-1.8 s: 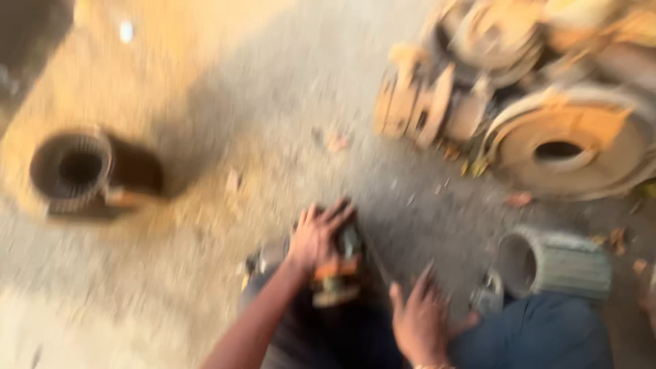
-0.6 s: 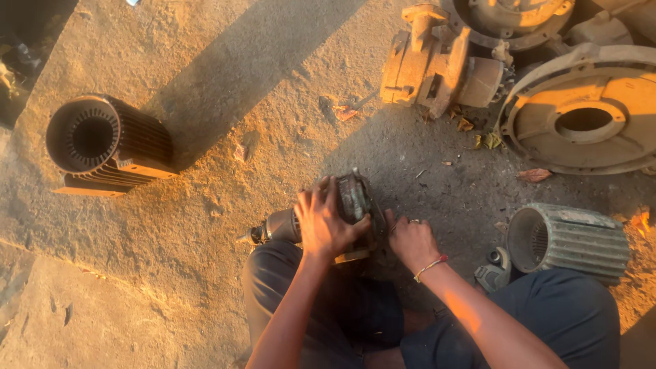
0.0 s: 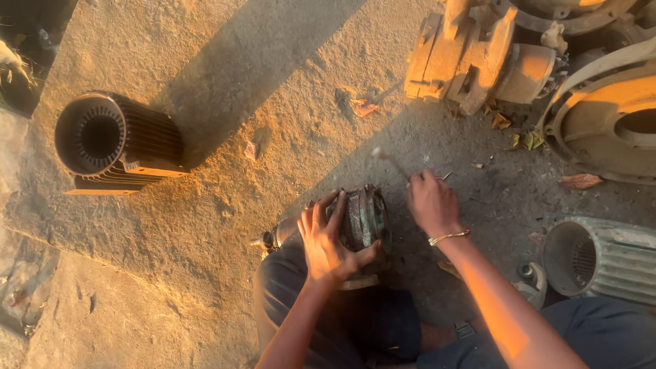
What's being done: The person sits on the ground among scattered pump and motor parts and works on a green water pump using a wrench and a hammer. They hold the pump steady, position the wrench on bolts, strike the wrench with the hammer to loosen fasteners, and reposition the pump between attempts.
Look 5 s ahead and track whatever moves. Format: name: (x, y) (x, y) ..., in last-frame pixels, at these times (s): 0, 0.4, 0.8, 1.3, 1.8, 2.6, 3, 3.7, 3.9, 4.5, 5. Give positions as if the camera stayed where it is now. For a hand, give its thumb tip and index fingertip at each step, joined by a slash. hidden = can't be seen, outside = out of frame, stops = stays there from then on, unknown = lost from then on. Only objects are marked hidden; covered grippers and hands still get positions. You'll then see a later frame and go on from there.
green water pump with rotor shaft: (348, 225) (353, 224) (340, 218) (340, 218) (336, 204) (334, 214) (335, 222) (327, 192) (317, 178) (335, 208) (350, 214)
silver ring wrench: (402, 172) (455, 224) (474, 216) (435, 209) (364, 221) (367, 209) (382, 221) (438, 199) (430, 195) (406, 184) (425, 213)
left hand: (379, 244)/(344, 192) (378, 241)/(344, 192) (371, 271)/(338, 230) (345, 259)/(328, 236) (335, 241)/(344, 222) (351, 239)/(351, 223) (326, 214)/(315, 200) (370, 213)/(321, 181) (350, 197)/(313, 169) (338, 233)/(325, 217) (358, 213)/(339, 175)
right hand: (411, 190)/(416, 188) (439, 241)/(440, 236) (450, 234)/(445, 228) (424, 224)/(418, 221) (369, 236)/(362, 217) (371, 227)/(361, 221) (382, 231)/(372, 217) (417, 210)/(420, 214) (414, 204)/(416, 212) (411, 198)/(406, 197) (429, 225)/(424, 223)

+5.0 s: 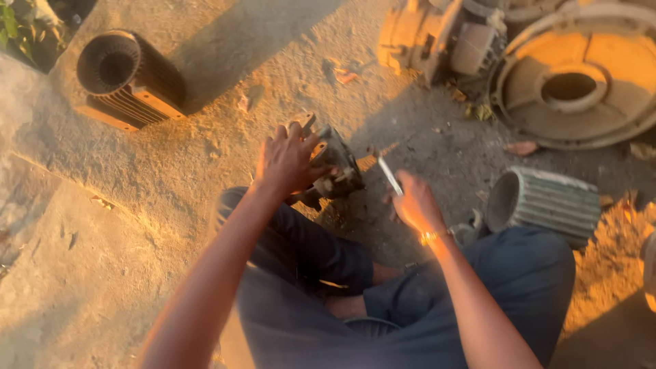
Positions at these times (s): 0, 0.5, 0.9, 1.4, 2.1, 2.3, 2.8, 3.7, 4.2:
green water pump with rotor shaft: (324, 169) (331, 163) (335, 163) (333, 165) (340, 167) (340, 169) (333, 165) (339, 169) (324, 160)
silver ring wrench: (393, 180) (393, 178) (384, 183) (375, 169) (400, 191) (394, 187) (387, 189) (395, 204) (370, 178)
left hand: (332, 170)/(319, 135) (333, 123)/(314, 134) (337, 127)/(323, 134) (337, 118)/(322, 125) (356, 118)/(337, 127) (354, 119)/(334, 126) (347, 121)/(329, 130) (349, 128)/(327, 126) (319, 122)/(300, 123)
right hand: (395, 191)/(391, 190) (393, 193)/(390, 179) (385, 196)/(385, 182) (382, 201)/(386, 173) (406, 223)/(421, 226) (393, 223)/(411, 226) (391, 220)/(405, 226) (398, 234)/(401, 231) (380, 212)/(386, 210)

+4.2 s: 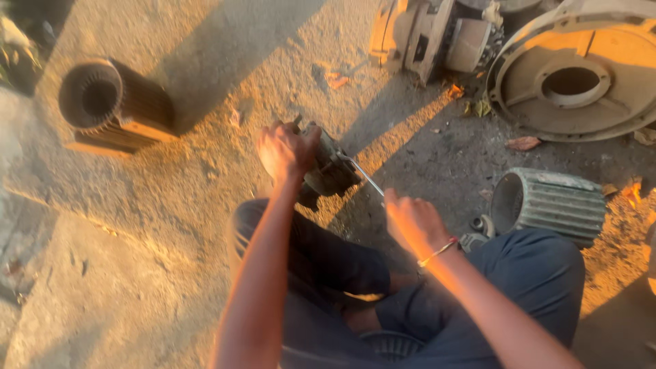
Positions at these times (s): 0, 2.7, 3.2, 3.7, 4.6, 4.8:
green water pump with rotor shaft: (323, 167) hidden hidden (322, 154) (321, 168) (321, 170)
silver ring wrench: (371, 181) hidden hidden (370, 154) (384, 184) (383, 185)
metal-handled hammer: hidden outside outside outside (488, 81) (468, 159)
right hand: (383, 216)/(390, 213) outside outside (586, 310)/(618, 312) (455, 128)/(475, 141) (452, 168)/(450, 157)

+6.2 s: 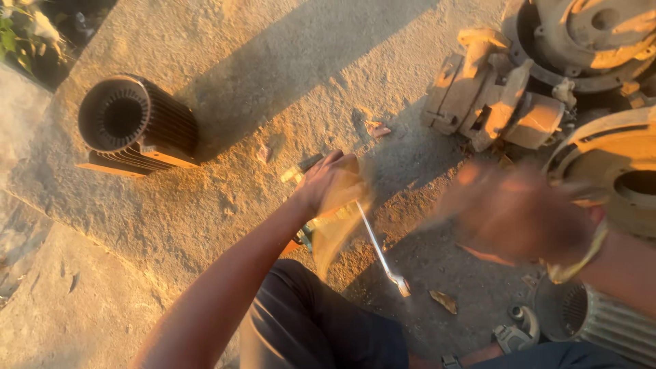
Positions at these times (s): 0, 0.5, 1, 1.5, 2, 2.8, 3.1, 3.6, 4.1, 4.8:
green water pump with rotor shaft: (318, 210) (348, 214) (339, 215) (325, 217) (335, 215) (348, 193) (317, 191) (335, 194) (343, 211) (352, 214)
silver ring wrench: (377, 246) (420, 246) (400, 245) (372, 241) (383, 234) (401, 202) (382, 187) (377, 187) (378, 212) (390, 208)
metal-handled hammer: (456, 210) (526, 213) (617, 218) (471, 244) (441, 236) (461, 263) stops
left hand: (365, 196)/(368, 192) (397, 197)/(385, 196) (381, 195)/(372, 192) (365, 198)/(363, 191) (377, 190)/(375, 183) (383, 159)/(379, 148) (315, 142)/(299, 123) (330, 156)/(323, 142) (368, 179)/(363, 166) (351, 171)/(330, 170)
right hand: (464, 230)/(461, 216) (533, 216)/(506, 219) (509, 217)/(511, 208) (472, 248)/(480, 242) (427, 235)/(435, 227) (398, 219)/(396, 208) (376, 196)/(379, 190) (370, 192)/(372, 189) (359, 225)/(364, 227) (366, 217)/(382, 199)

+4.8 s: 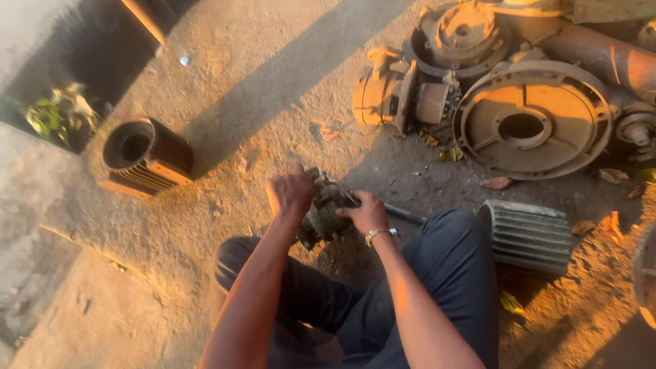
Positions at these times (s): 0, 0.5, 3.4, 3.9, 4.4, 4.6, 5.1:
green water pump with rotor shaft: (322, 210) (323, 209) hidden hidden (299, 217) stops
silver ring wrench: (354, 201) (360, 193) hidden hidden hidden (301, 244) (297, 259)
metal-handled hammer: (402, 214) (402, 214) hidden hidden hidden (369, 238) (418, 210)
left hand: (317, 174)/(300, 177) (301, 174)/(296, 172) unknown
right hand: (333, 210)/(347, 195) (346, 189)/(354, 188) unknown

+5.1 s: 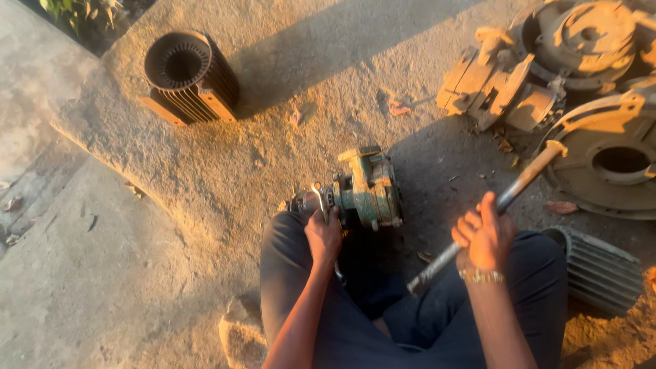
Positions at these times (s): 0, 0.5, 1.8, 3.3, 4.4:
silver ring wrench: (327, 228) (323, 229) (318, 232) (330, 230) (297, 250)
metal-handled hammer: (487, 217) (505, 205) (521, 210) (366, 255) (380, 261)
left hand: (335, 207)/(332, 217) (331, 211)/(328, 221) (327, 213)/(324, 219) (330, 204)/(335, 209) (282, 225)/(293, 229)
right hand: (463, 199)/(457, 211) (476, 189)/(469, 209) (468, 205)/(462, 215) (369, 260)/(369, 253) (385, 261)/(396, 274)

